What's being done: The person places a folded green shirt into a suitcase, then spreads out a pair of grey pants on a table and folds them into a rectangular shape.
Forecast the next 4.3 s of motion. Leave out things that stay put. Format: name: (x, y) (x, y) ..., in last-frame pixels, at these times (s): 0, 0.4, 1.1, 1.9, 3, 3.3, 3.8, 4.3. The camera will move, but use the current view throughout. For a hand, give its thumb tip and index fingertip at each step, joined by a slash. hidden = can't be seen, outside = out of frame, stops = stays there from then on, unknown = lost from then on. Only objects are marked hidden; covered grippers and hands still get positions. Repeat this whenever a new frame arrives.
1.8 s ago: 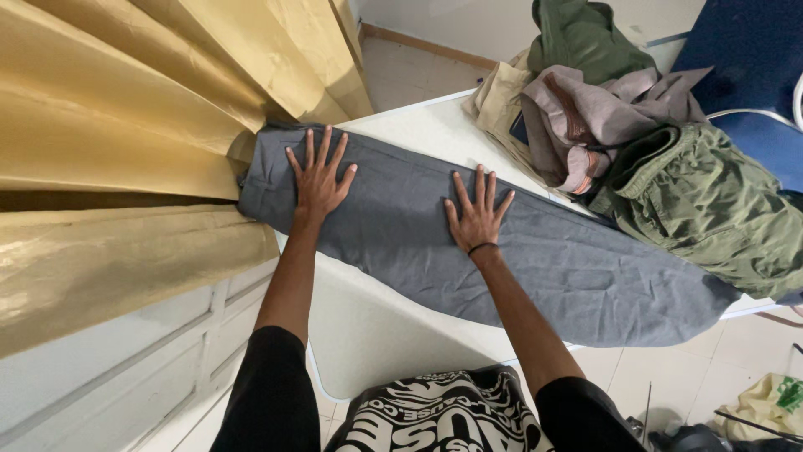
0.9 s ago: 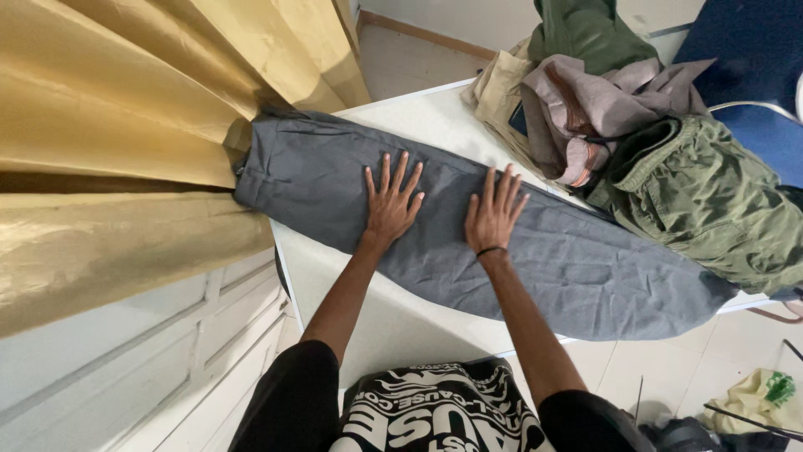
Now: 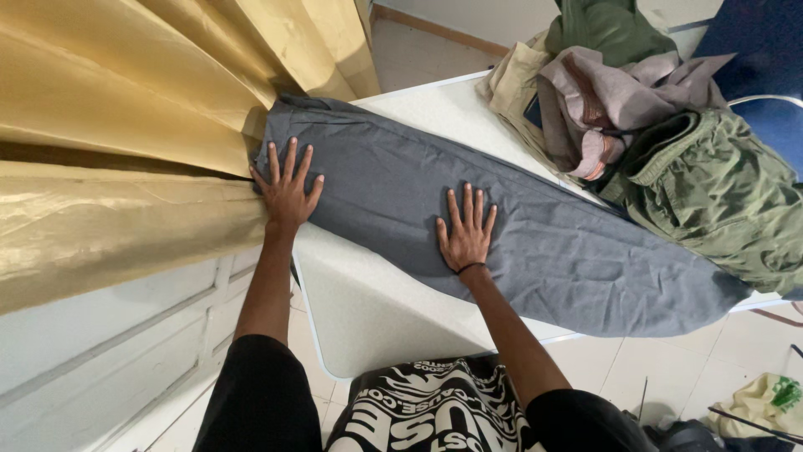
left hand: (321, 179)/(310, 148) (322, 176)/(311, 146) (441, 176)/(441, 144) (533, 242)/(542, 212) (547, 253)/(554, 225) (574, 288)/(586, 261) (469, 233)/(463, 204) (466, 237)/(458, 208)
right hand: (439, 219)/(451, 191) (527, 227)/(553, 203) (502, 201)/(520, 175) (575, 236)/(600, 213) (661, 271)/(694, 264) (592, 280)/(611, 257) (640, 283)/(666, 264) (548, 243)/(563, 218)

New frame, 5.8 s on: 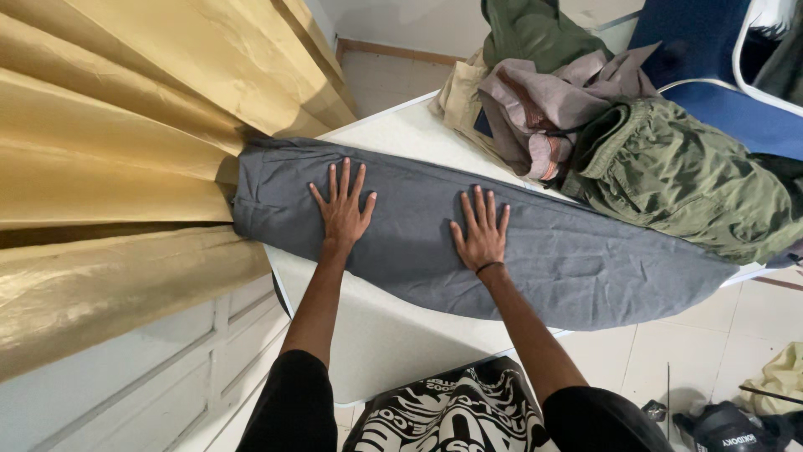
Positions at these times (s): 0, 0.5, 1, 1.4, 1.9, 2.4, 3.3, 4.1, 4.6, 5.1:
left hand: (373, 196)/(362, 166) (415, 203)/(413, 172) (442, 208)/(438, 177) (492, 244)/(491, 216) (405, 232)/(391, 206) (476, 258)/(467, 230) (395, 251)/(375, 228) (351, 249)/(325, 231) (327, 247)/(302, 227) (316, 252)/(291, 234)
right hand: (453, 223)/(465, 194) (489, 221)/(511, 193) (526, 230)/(550, 203) (493, 229)/(506, 201) (541, 243)/(555, 214) (539, 244)/(555, 215) (605, 259)/(617, 231) (500, 264)/(505, 235) (486, 268)/(491, 240) (485, 264)/(493, 240)

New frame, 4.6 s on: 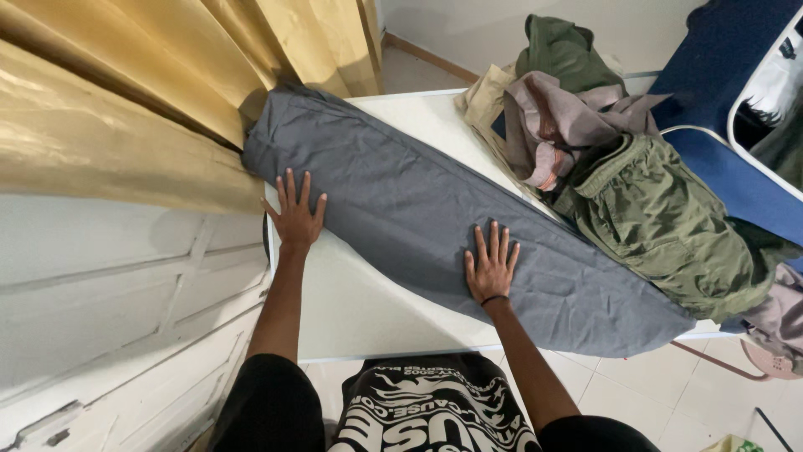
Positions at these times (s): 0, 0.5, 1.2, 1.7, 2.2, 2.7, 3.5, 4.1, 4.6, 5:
grey pants: (442, 225) (442, 225) (442, 225) (442, 225) (442, 225) (442, 225) (442, 225) (442, 225) (436, 241) (461, 249)
left hand: (325, 199)/(307, 175) (314, 201)/(294, 178) (325, 145)/(315, 113) (326, 142)/(316, 111) (333, 134)/(322, 102) (372, 167)/(371, 138) (279, 139)/(256, 119) (273, 148)/(259, 142) (289, 149)/(270, 132) (364, 196)/(352, 168)
right hand: (468, 255)/(479, 230) (469, 251)/(481, 231) (432, 204)/(446, 181) (433, 205)/(446, 182) (414, 189)/(428, 165) (407, 188)/(420, 161) (415, 195)/(429, 168) (412, 200)/(428, 170) (392, 184)/(405, 171) (377, 167)/(374, 168)

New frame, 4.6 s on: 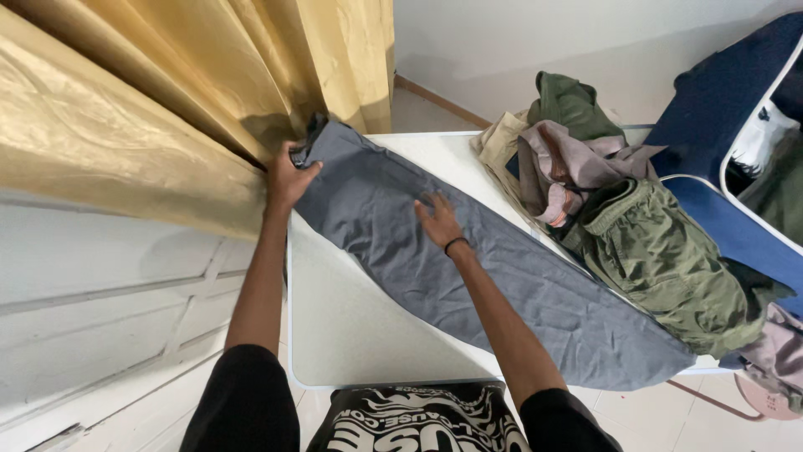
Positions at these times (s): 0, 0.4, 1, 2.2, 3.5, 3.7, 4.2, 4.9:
grey pants: (449, 260) (476, 268) (482, 274) (473, 268) (474, 271) (474, 271) (474, 271) (451, 240)
left hand: (322, 163)/(304, 146) (396, 212)/(389, 186) (437, 287)/(442, 268) (361, 257)/(349, 243) (387, 249)/(380, 221) (421, 245)/(418, 217) (402, 247)/(391, 217) (320, 225)/(319, 207)
right hand: (414, 203)/(425, 192) (413, 186)/(405, 186) (437, 200)/(432, 193) (446, 268)/(467, 243) (454, 274)/(471, 248) (441, 255)/(456, 226) (428, 248)/(444, 219) (397, 215)/(416, 186)

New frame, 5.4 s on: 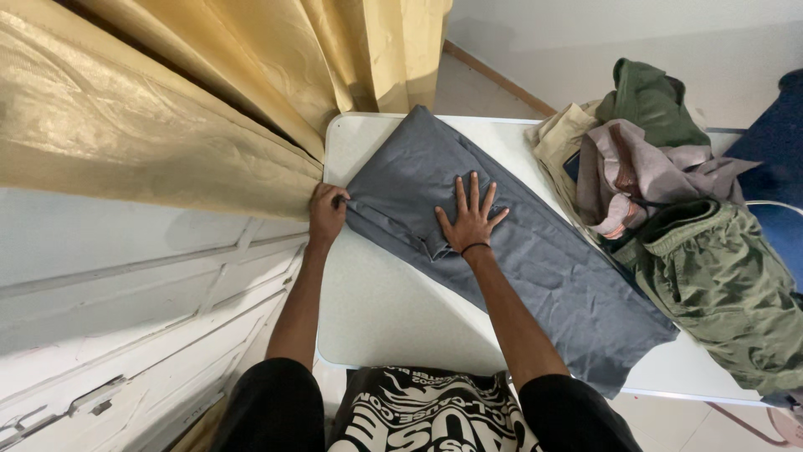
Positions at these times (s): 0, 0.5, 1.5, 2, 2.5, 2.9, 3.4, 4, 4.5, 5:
left hand: (341, 202)/(343, 195) (356, 202)/(355, 194) (404, 231)/(411, 219) (400, 249)/(402, 237) (408, 265)/(411, 249) (406, 263)/(411, 258) (411, 267)/(410, 257) (427, 247)/(419, 236) (416, 237)/(420, 223) (443, 189)/(452, 162)
right hand: (436, 209)/(459, 178) (439, 211)/(459, 180) (422, 253)/(419, 242) (419, 250)/(417, 248) (431, 256)/(436, 254) (423, 258)/(438, 247) (429, 258)/(431, 251) (434, 256)/(440, 257) (428, 248)/(432, 240) (438, 220)/(454, 190)

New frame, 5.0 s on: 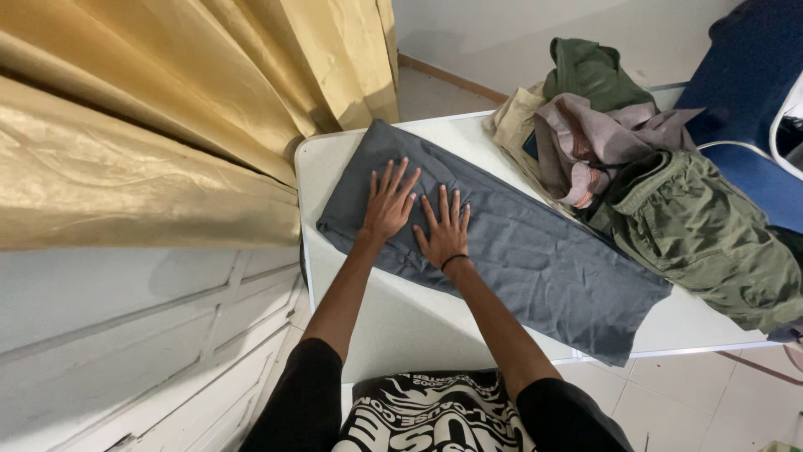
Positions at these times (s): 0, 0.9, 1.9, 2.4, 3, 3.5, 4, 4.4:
left hand: (413, 197)/(416, 170) (411, 182)/(410, 156) (496, 286)/(495, 253) (528, 319)/(534, 292) (540, 336)/(538, 296) (565, 348)/(582, 320) (578, 359)/(598, 322) (595, 354)/(591, 310)
right hand: (414, 227)/(424, 195) (414, 228)/(422, 197) (575, 287)/(594, 266) (543, 298)/(558, 273) (620, 310)/(659, 300) (621, 299)/(641, 303) (628, 305)/(654, 299) (619, 288)/(649, 278)

